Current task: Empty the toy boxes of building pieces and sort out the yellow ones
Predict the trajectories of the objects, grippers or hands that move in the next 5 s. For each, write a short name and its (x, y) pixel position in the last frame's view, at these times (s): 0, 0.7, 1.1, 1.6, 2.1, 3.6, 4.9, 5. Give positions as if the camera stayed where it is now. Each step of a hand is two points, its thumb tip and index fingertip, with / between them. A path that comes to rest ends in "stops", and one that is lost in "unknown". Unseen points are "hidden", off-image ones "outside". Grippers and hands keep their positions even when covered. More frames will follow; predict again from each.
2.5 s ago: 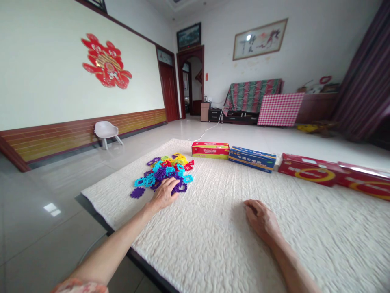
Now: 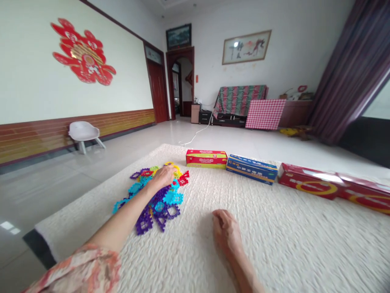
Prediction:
left hand: (172, 173)/(176, 171) (179, 174)/(175, 166) (173, 172)/(173, 168) (163, 172)/(164, 173) (157, 178)/(156, 177) (128, 199)/(128, 193) stops

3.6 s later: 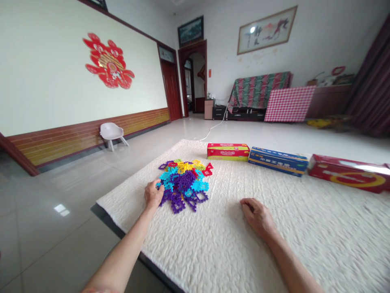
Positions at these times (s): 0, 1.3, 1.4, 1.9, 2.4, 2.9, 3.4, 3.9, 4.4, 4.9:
pile of colorful building pieces: (183, 183) (184, 181) (183, 181) (189, 179) (184, 180) (186, 178) (188, 178) (191, 180) stops
left hand: (161, 185)/(160, 181) (160, 186)/(161, 182) (160, 186)/(160, 182) (178, 167)/(177, 165) (160, 178)/(160, 177) (170, 180)/(169, 177) (180, 179)/(178, 177) (189, 168)/(192, 159) (192, 171)/(194, 163) (191, 170)/(192, 167)
right hand: (245, 205)/(240, 205) (245, 205)/(241, 205) (246, 205)/(241, 204) (246, 204)/(240, 204) (241, 205)/(235, 203) (198, 203)/(201, 186) (205, 201)/(203, 187) (225, 193)/(221, 188) (224, 191)/(220, 191) (225, 192)/(221, 192)

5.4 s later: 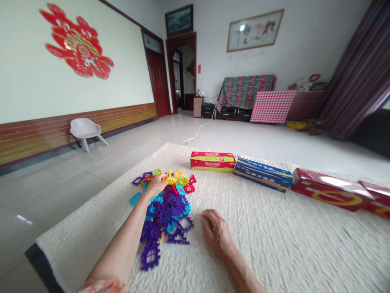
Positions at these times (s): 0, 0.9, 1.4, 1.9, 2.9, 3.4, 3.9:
bunch of yellow building pieces: (169, 179) (224, 209) (225, 220) (224, 221) (304, 236) (304, 236) (274, 234)
left hand: (167, 183)/(169, 179) (216, 211)/(221, 208) (210, 210)/(217, 206) (209, 206)/(214, 201) (146, 173)/(146, 170) (155, 176)/(155, 177) (153, 177)/(153, 176)
right hand: (206, 220)/(201, 220) (234, 216)/(238, 206) (220, 231)/(226, 209) (223, 226)/(223, 215) (207, 201)/(208, 189) (188, 186)/(187, 179) (254, 207)/(258, 205)

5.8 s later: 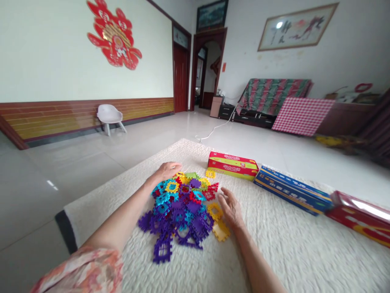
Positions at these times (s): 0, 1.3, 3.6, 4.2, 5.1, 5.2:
pile of colorful building pieces: (179, 208) (203, 221) (241, 231) (254, 248) (252, 242) (252, 242)
left hand: (180, 169)/(180, 169) (194, 217)/(192, 205) unknown
right hand: (220, 194)/(220, 189) (218, 269)/(217, 244) outside/(317, 280) outside/(317, 282) outside/(315, 283) outside/(315, 283)

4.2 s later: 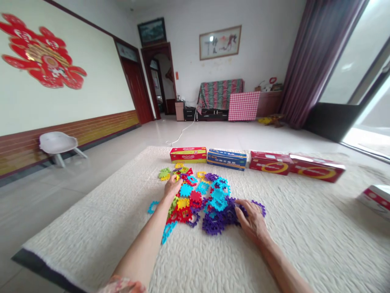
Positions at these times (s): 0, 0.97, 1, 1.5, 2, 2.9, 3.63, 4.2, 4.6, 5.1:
left hand: (180, 179)/(177, 176) (189, 173)/(189, 171) (190, 174)/(190, 171) (189, 170)/(190, 167) (176, 172)/(175, 170) (187, 175)/(186, 169) (166, 198)/(167, 196) (169, 198)/(170, 195) (177, 202)/(177, 192) (184, 193)/(188, 182)
right hand: (237, 208)/(235, 204) (236, 207)/(233, 204) (236, 207)/(233, 204) (236, 208)/(233, 205) (236, 207)/(233, 205) (238, 206)/(235, 203) (243, 201)/(244, 198) (238, 199)/(240, 196) (236, 201)/(236, 196) (237, 201)/(236, 197)

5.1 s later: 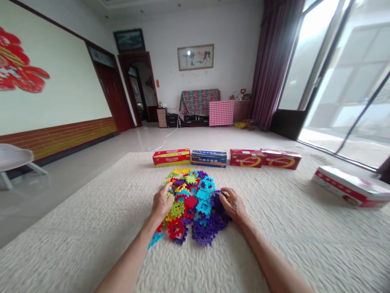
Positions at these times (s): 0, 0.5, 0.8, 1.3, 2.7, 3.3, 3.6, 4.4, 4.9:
pile of colorful building pieces: (191, 204) (194, 206) (190, 207) (192, 205) (201, 200) (207, 201) stops
left hand: (169, 194)/(172, 183) (194, 188)/(197, 175) (170, 219)/(168, 195) (174, 229)/(175, 211) (171, 182)/(167, 182) unknown
right hand: (221, 194)/(219, 191) (220, 196)/(218, 192) (221, 193)/(220, 190) (215, 223)/(215, 202) (232, 197)/(237, 187) (233, 197)/(234, 188) (236, 193)/(236, 187) stops

